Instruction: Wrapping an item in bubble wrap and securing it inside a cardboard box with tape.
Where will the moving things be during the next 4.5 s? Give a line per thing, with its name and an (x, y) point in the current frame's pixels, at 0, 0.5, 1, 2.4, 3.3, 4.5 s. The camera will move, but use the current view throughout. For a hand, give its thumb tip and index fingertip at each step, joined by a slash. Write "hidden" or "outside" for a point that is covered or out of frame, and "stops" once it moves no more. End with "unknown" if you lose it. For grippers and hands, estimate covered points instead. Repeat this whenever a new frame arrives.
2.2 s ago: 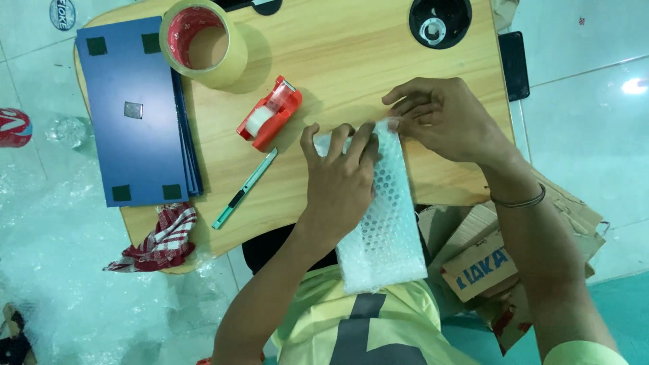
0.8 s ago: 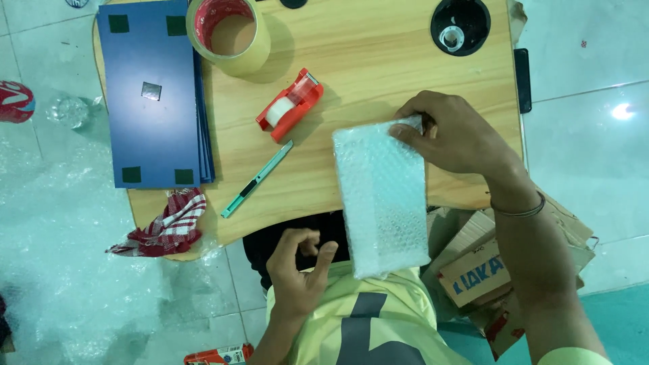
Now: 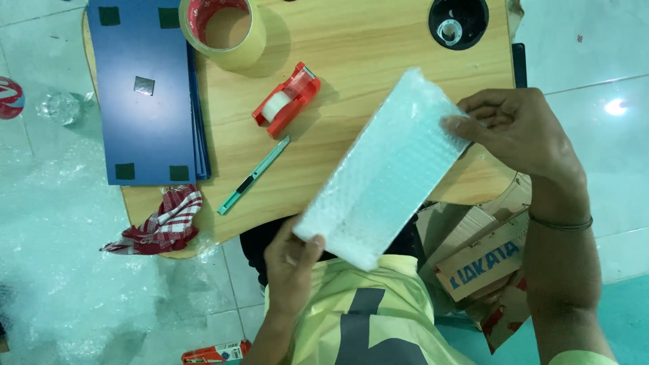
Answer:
bubble-wrapped flat item: (385, 170) (379, 142) (378, 142) (347, 140) (272, 148) (272, 148)
folded plain cardboard sheet: hidden hidden hidden hidden (512, 198) (361, 121)
cardboard piece with blue lettering: (487, 262) (487, 262) (487, 262) (487, 262) (478, 173) (487, 248)
left hand: (321, 242)/(317, 213) (320, 195)/(281, 147) (351, 179)/(289, 122) (346, 173)/(336, 147) (500, 222)/(480, 225) (324, 217)/(295, 184)
right hand: (452, 126)/(460, 110) (459, 135)/(474, 127) (451, 140)/(465, 139) (624, 140)/(638, 136) (530, 181)/(540, 177) (459, 36)/(456, 59)

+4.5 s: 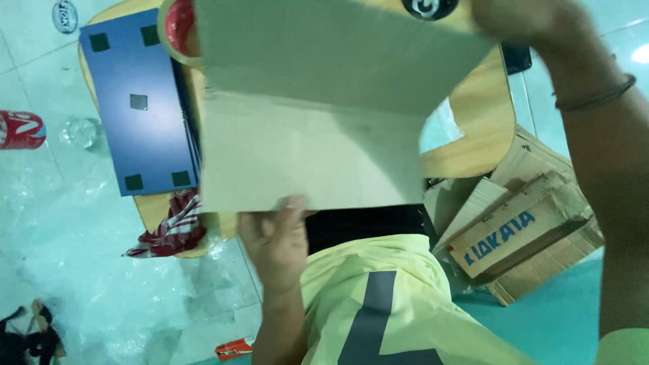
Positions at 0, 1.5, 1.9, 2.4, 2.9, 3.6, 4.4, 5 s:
bubble-wrapped flat item: (438, 127) (515, 37) (342, 139) (346, 146) (352, 149) (359, 153) (356, 160) (359, 159)
folded plain cardboard sheet: (324, 104) (337, 118) (355, 104) (360, 106) (356, 112) (359, 111) (352, 132) (354, 132)
left hand: (296, 211)/(263, 179) (326, 190)/(305, 164) (336, 196)/(319, 171) (350, 199)/(321, 171) (355, 195)/(329, 171) (364, 199)/(334, 178) (357, 194)/(340, 180) (361, 194)/(343, 184)
right hand: outside/(427, 22) (505, 178)/(518, 54) (370, 195)/(342, 106) (367, 187)/(357, 124) (380, 128)/(377, 25) (397, 134)/(367, 34) (366, 175)/(367, 148) (393, 168)/(367, 153)

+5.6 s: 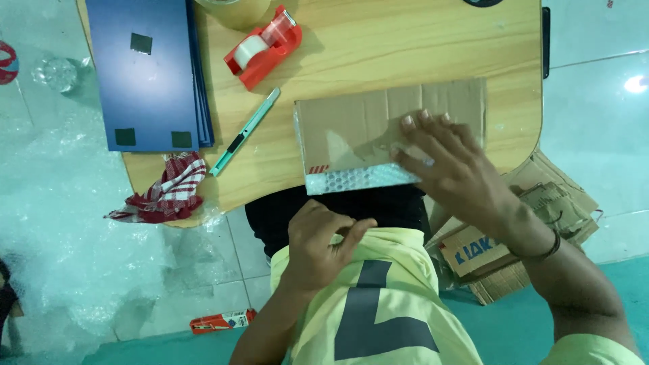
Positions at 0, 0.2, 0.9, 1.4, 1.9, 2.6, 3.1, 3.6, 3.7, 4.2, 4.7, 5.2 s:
roll of clear packing tape: (235, 7) (235, 7) (235, 7) (235, 7) outside (403, 82) (405, 82) (401, 87) (400, 87) (400, 96) (401, 92) (413, 99)
left hand: (373, 221)/(353, 231) (372, 194)/(363, 166) (359, 168)/(357, 140) (257, 70)/(255, 36) outside (368, 116)/(379, 107) (377, 134)/(383, 122) (396, 133)/(401, 114) (396, 132)/(400, 114) (399, 138)/(400, 129) (395, 134)/(403, 120) (394, 146)/(390, 101)
right hand: (416, 168)/(398, 149) (407, 181)/(399, 144) (392, 176)/(387, 135) (390, 174)/(384, 130) (387, 177)/(383, 135) (392, 183)/(386, 142) (430, 101)/(478, 49) (418, 120)/(426, 88) (419, 119)/(420, 95) (420, 131)/(414, 113) (411, 140)/(415, 107) (428, 129)/(433, 78)

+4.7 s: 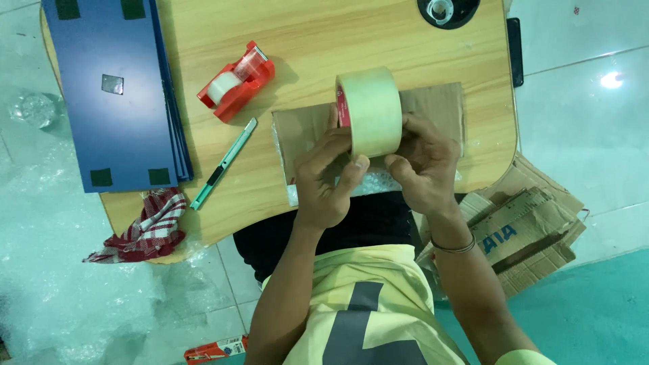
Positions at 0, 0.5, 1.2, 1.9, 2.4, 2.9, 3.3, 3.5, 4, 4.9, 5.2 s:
roll of clear packing tape: (369, 113) (382, 119) (380, 107) (384, 126) (385, 129) (384, 130) (387, 134) (386, 137) stops
left hand: (365, 155)/(373, 140) (367, 165)/(360, 121) (352, 155)/(345, 120) (381, 171)/(377, 149) (382, 171)/(379, 160) (383, 175)/(380, 160) (379, 175)/(376, 162) (378, 175)/(377, 162) (380, 177)/(378, 162) (369, 184)/(372, 161) (370, 185)/(370, 163)
right hand: (386, 156)/(388, 123) (400, 146)/(402, 95) (381, 153)/(380, 131) (406, 153)/(401, 159) (412, 147)/(411, 168) (420, 126)/(402, 164) (431, 123)/(428, 171) (421, 155)/(419, 169) (412, 152)/(407, 169) (412, 152)/(417, 139) (426, 148)/(421, 139)

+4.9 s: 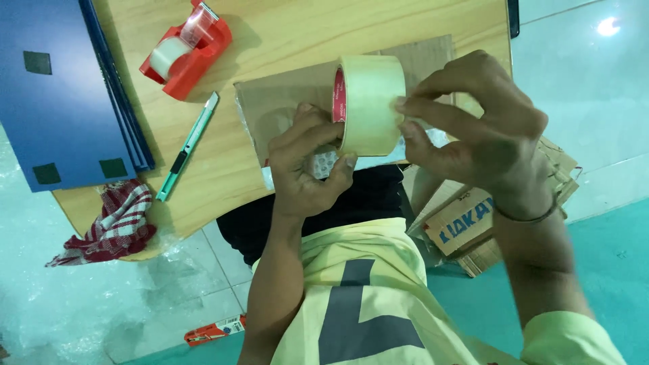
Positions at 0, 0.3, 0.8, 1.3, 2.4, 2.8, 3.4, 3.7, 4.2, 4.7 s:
roll of clear packing tape: (369, 105) (369, 107) (368, 107) (365, 106) (366, 109) (371, 116) stops
right hand: (398, 119)/(404, 103) (414, 114)/(408, 104) (405, 103)/(413, 96) (396, 93)/(411, 81) (406, 89)/(405, 83) (421, 71)/(407, 81) (410, 74)/(415, 55) (417, 57)/(422, 51) (411, 125)/(406, 40) (413, 89)/(416, 44)

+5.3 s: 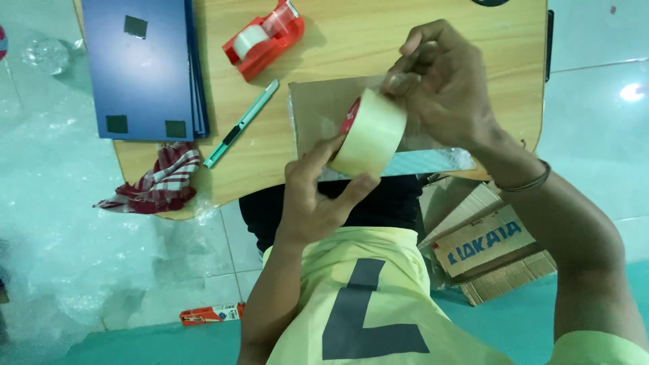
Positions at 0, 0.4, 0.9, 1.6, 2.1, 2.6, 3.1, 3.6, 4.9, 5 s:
roll of clear packing tape: (370, 135) (295, 182) (316, 168) (317, 197) (323, 200) (325, 203) (326, 215) (328, 228) (330, 211) (328, 216)
left hand: (374, 182)/(361, 143) (340, 234)/(314, 200) (328, 200)/(272, 150) (338, 241)/(287, 193) (351, 230)/(301, 189) (352, 234)/(304, 192) (356, 244)/(326, 216) (356, 268)/(313, 245) (357, 237)/(316, 208) (352, 235)/(317, 205)
right hand: (392, 82)/(405, 54) (320, 124)/(310, 88) (328, 122)/(330, 123) (334, 132)/(329, 143) (341, 117)/(327, 134) (352, 118)/(330, 131) (320, 125)/(306, 107) (348, 171)/(320, 151) (330, 143)/(329, 133) (329, 124)/(323, 118)

